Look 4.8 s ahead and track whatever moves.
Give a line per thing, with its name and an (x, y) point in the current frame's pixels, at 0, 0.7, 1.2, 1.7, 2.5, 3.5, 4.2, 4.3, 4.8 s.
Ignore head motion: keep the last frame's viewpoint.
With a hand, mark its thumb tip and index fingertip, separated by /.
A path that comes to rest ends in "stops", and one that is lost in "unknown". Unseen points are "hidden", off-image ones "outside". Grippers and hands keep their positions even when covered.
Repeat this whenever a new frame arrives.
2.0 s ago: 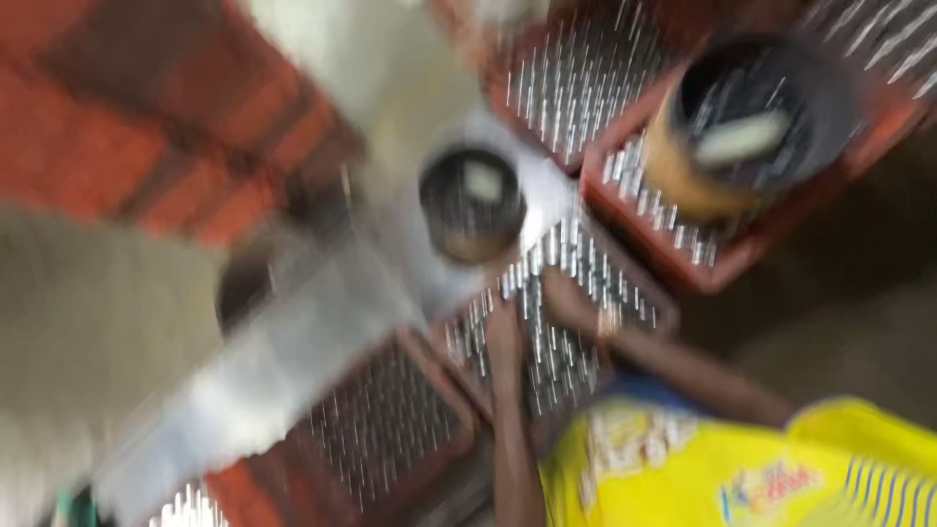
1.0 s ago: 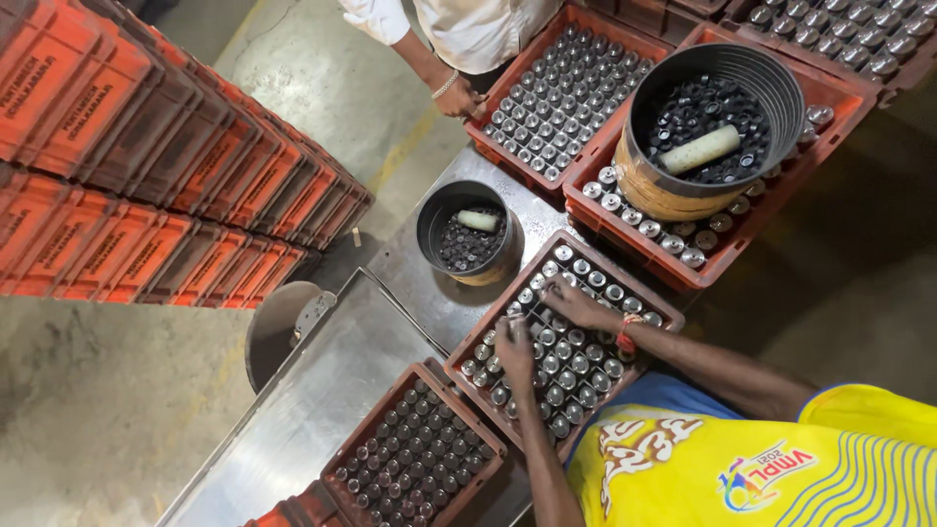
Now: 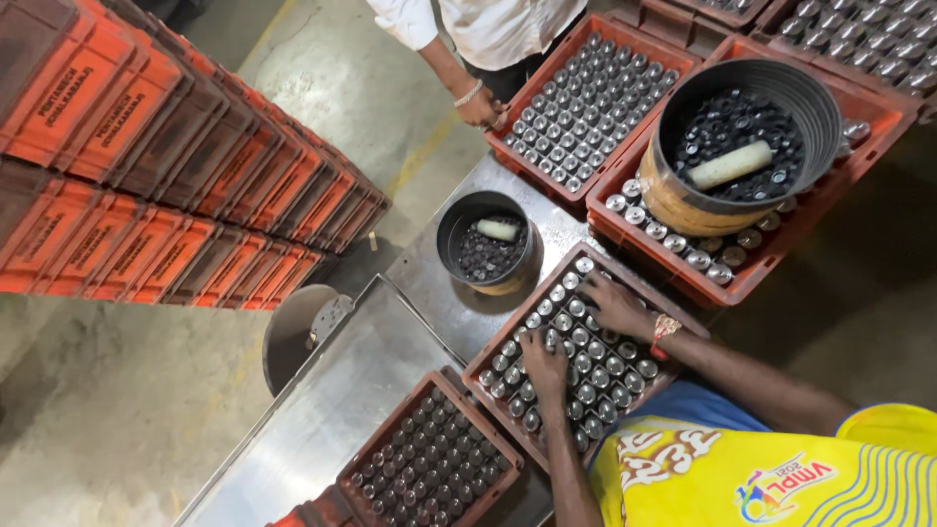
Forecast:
shiny metal cylinder: hidden hidden hidden hidden (559, 323) (582, 321) hidden hidden hidden
shiny metal cylinder: hidden hidden hidden hidden hidden hidden (612, 346) (611, 315) (606, 285)
left hand: (558, 336)/(546, 325) (573, 337)/(558, 320) (578, 328)/(576, 299) (578, 319)/(571, 301) (569, 324)/(555, 314) (586, 325)/(576, 313) (535, 418)/(504, 411) (536, 418)/(505, 411) (543, 418)/(509, 405)
right hand: (588, 309)/(575, 288) (600, 305)/(590, 284) (595, 306)/(587, 280) (603, 304)/(596, 286) (606, 303)/(607, 284) (617, 299)/(611, 277) (593, 348)/(599, 337) (591, 327)/(601, 312) (601, 294)/(599, 280)

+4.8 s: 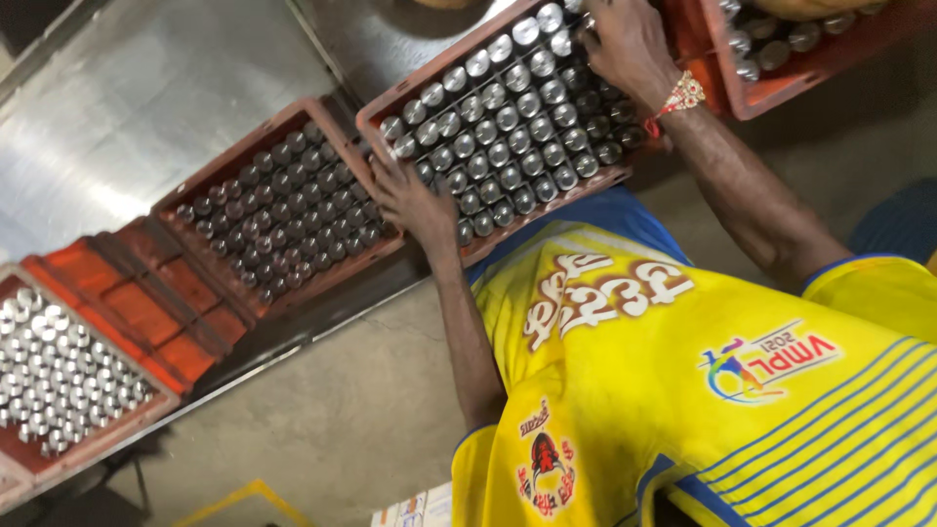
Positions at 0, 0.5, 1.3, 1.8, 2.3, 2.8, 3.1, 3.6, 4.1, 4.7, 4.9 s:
shiny metal cylinder: hidden (411, 198) (423, 181) (425, 208) hidden hidden hidden hidden hidden hidden hidden
shiny metal cylinder: hidden hidden (447, 197) (456, 197) (487, 133) hidden hidden hidden hidden hidden hidden
shiny metal cylinder: hidden hidden hidden hidden hidden (462, 143) (424, 167) (464, 144) hidden hidden hidden
shiny metal cylinder: hidden hidden hidden hidden hidden hidden (526, 118) (490, 127) hidden hidden hidden
left hand: (441, 180)/(405, 156) (414, 204)/(386, 188) (427, 198)/(419, 172) (433, 209)/(423, 199) (451, 192)/(444, 175) (463, 158)/(459, 134) (440, 166)/(421, 145) (477, 152)/(460, 128) (484, 141)/(473, 126) (489, 155)/(483, 135) (491, 156)/(485, 135)
right hand: (571, 40)/(579, 18) (449, 172)/(440, 144) (455, 206)/(446, 170) (473, 215)/(434, 168) (479, 136)/(476, 128) (484, 146)/(490, 100) (543, 99)/(527, 82) (504, 139)/(482, 112) (529, 102)/(530, 72) (530, 115)/(534, 87) (534, 112)/(539, 86)

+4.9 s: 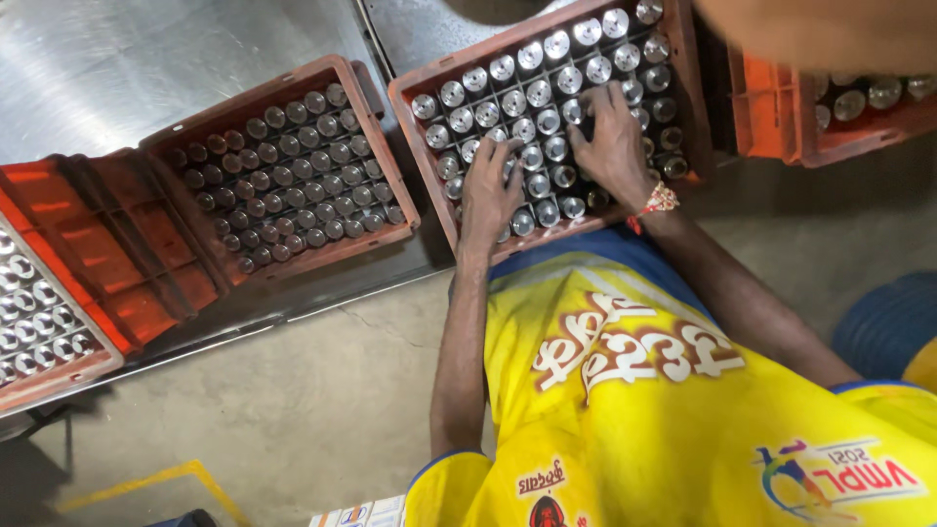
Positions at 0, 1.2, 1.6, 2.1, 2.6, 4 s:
left hand: (520, 165)/(518, 142) (523, 159)/(520, 136) (525, 155)/(521, 129) (523, 141)/(520, 120) (523, 159)/(520, 137) (540, 131)/(549, 100)
right hand: (572, 128)/(584, 102) (577, 118)/(588, 93) (578, 109)/(589, 86) (580, 109)/(591, 78) (576, 121)/(586, 93) (601, 101)/(605, 93)

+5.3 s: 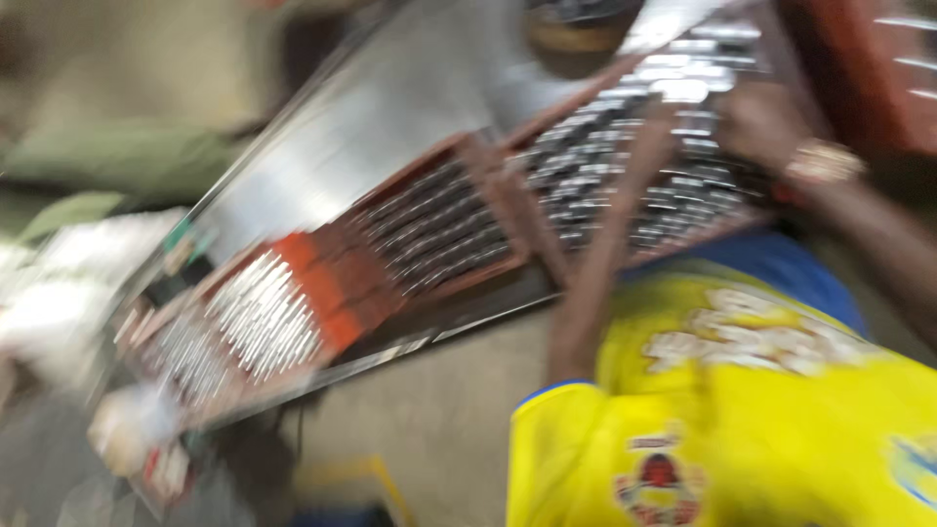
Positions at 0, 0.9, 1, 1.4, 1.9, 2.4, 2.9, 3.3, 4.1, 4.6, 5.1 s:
shiny metal cylinder: hidden hidden hidden hidden (736, 142) (762, 102) hidden hidden hidden hidden hidden
shiny metal cylinder: hidden hidden hidden hidden hidden hidden (523, 257) (555, 230) hidden hidden hidden
left hand: (696, 133)/(708, 98) (713, 120)/(723, 80) (692, 131)/(695, 120) (667, 160)/(664, 150) (579, 239)/(556, 219) (572, 221)/(548, 203) (538, 243)/(521, 231) (560, 240)/(547, 212) (554, 228)/(553, 201) (553, 231)/(551, 211) (576, 236)/(568, 215)
right hand: (726, 131)/(728, 121) (738, 122)/(738, 98) (769, 110)/(770, 85) (749, 118)/(770, 85) (709, 148)/(734, 120) (775, 106)/(755, 76) (746, 107)/(728, 74) (672, 146)/(677, 144) (626, 222)/(604, 189) (628, 212)/(608, 193) (622, 220)/(611, 195)

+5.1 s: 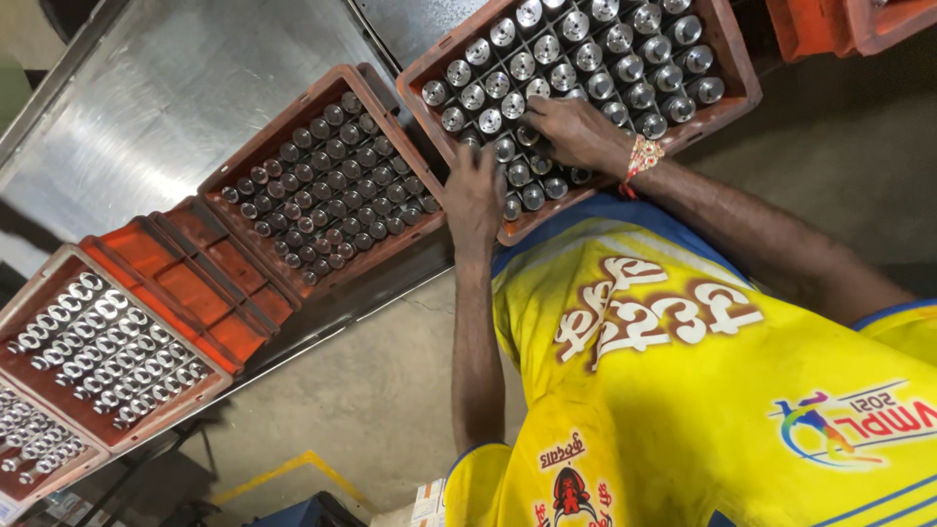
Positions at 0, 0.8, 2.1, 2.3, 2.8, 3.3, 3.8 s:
left hand: (500, 173)/(489, 150) (512, 158)/(493, 135) (550, 140)/(547, 112) (556, 134)/(555, 115) (575, 125)/(562, 91) (588, 107)/(586, 89) (651, 53)/(657, 35)
right hand: (543, 150)/(529, 123) (535, 164)/(528, 137) (622, 97)/(637, 58) (634, 92)/(653, 56) (621, 100)/(624, 66) (684, 55)/(697, 21) (679, 78)/(709, 35)

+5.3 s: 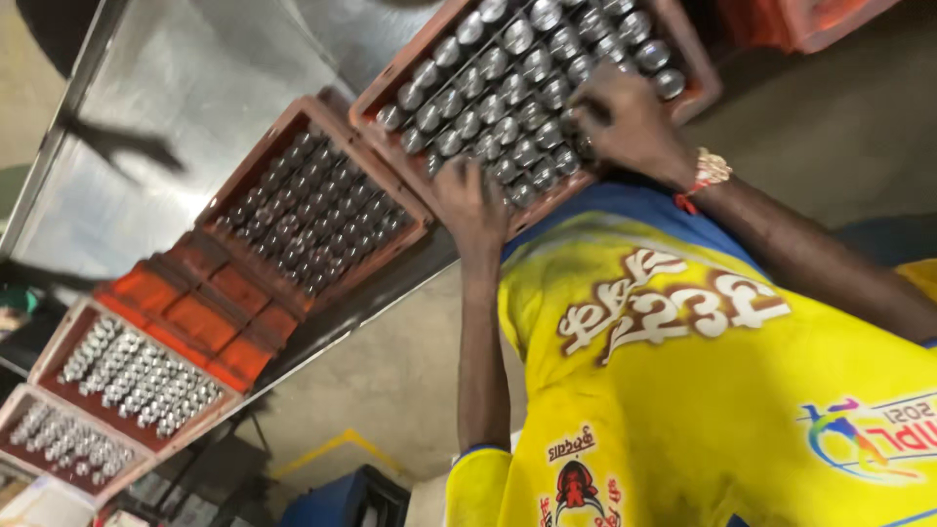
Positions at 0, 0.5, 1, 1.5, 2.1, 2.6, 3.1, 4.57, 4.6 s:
shiny metal cylinder: hidden hidden (428, 260) (463, 217) (481, 194) hidden hidden hidden hidden
shiny metal cylinder: hidden hidden (497, 167) (514, 170) (529, 151) (529, 151) (529, 150) hidden hidden
left hand: (496, 171)/(486, 156) (481, 216)/(462, 202) (411, 249)/(410, 219) (479, 216)/(459, 200) (484, 207)/(464, 199) (487, 212)/(470, 193) (494, 218)/(475, 190) (518, 187)/(506, 168) (521, 185)/(510, 167)
right hand: (571, 120)/(574, 105) (510, 192)/(505, 178) (503, 197)/(494, 165) (509, 180)/(508, 164) (536, 177)/(535, 136) (535, 171)/(534, 139) (536, 173)/(529, 136) (578, 139)/(583, 102) (578, 142)/(581, 102)

